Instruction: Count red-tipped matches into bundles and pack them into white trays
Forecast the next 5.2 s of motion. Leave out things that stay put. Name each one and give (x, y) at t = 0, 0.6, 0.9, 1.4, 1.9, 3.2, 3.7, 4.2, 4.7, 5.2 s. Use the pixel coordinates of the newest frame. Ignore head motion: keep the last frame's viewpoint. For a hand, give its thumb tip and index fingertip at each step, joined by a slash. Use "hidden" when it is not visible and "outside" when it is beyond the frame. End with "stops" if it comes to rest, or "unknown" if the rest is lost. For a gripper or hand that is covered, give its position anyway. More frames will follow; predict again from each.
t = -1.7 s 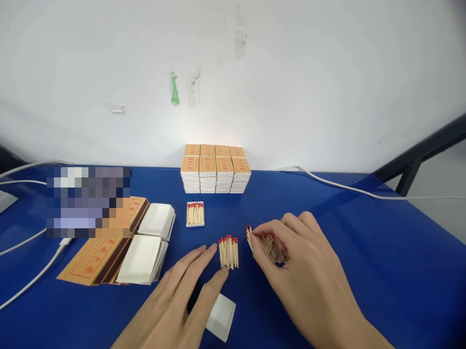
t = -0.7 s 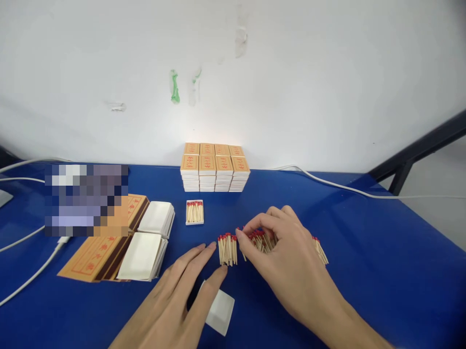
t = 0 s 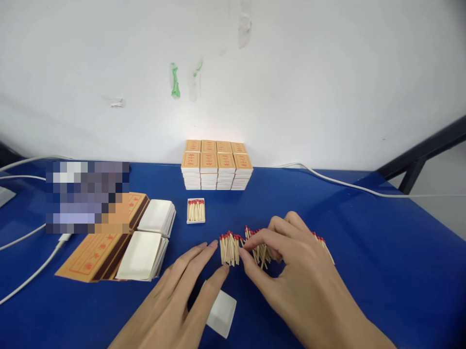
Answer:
red-tipped match: hidden hidden hidden hidden hidden hidden hidden (238, 262) (239, 254) (240, 253)
left hand: (218, 323)/(227, 265) (220, 329)/(228, 266) (222, 332)/(228, 266) (224, 346)/(228, 266) (224, 338)/(229, 266) unknown
right hand: (248, 244)/(251, 257) (249, 239)/(238, 233) (249, 242)/(237, 242) (248, 241)/(231, 239) (258, 244)/(251, 255) (257, 248)/(251, 262) (255, 243)/(245, 246) (252, 245)/(254, 259) (244, 245)/(251, 265) (249, 245)/(253, 263)

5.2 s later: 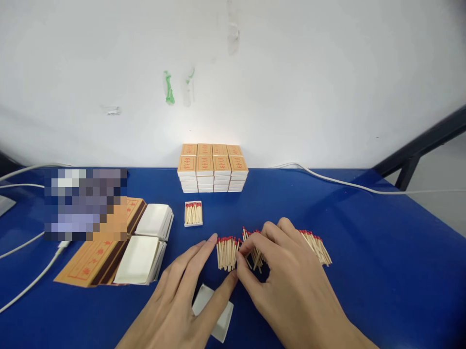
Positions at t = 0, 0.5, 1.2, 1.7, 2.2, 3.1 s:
red-tipped match: hidden hidden (250, 253) (247, 253) (235, 255) hidden
left hand: (212, 309)/(236, 271) (218, 314)/(230, 277) (216, 315)/(229, 276) (215, 313)/(228, 275) (218, 315)/(228, 268) (225, 334)/(226, 262)
right hand: (246, 246)/(251, 264) (245, 246)/(248, 261) (259, 254)/(261, 267) (258, 256)/(259, 272) (244, 246)/(249, 266) (256, 248)/(259, 268)

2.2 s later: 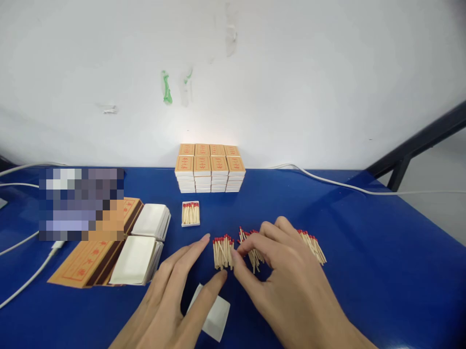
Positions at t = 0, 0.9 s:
left hand: (215, 315)/(225, 268) (222, 334)/(224, 261)
right hand: (241, 245)/(246, 266) (254, 248)/(256, 268)

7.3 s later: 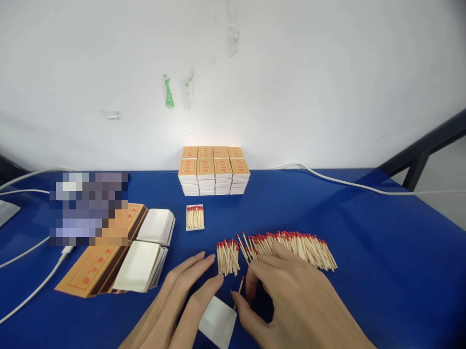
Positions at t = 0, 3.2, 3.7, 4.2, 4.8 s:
red-tipped match: (243, 248) (243, 248) (243, 248) (243, 255) (241, 259)
right hand: (246, 285)/(256, 303) (260, 248)/(254, 259) (261, 254)/(262, 274) (261, 248)/(253, 255) (259, 249)/(255, 265)

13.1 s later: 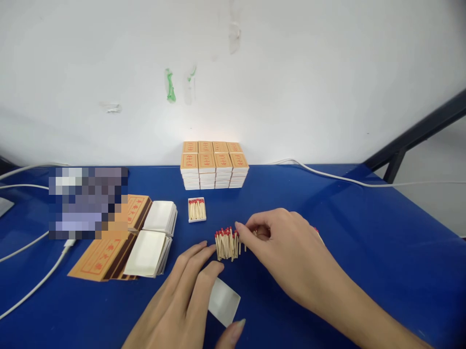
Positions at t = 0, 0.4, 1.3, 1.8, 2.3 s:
red-tipped match: hidden hidden (253, 249) (243, 241) (239, 244)
left hand: (228, 305)/(226, 258) (230, 308)/(226, 261) (233, 309)/(227, 267) stops
right hand: (241, 222)/(250, 249) (249, 224)/(231, 229) (268, 251)/(264, 260) (253, 244)/(253, 252) (245, 238)/(249, 257)

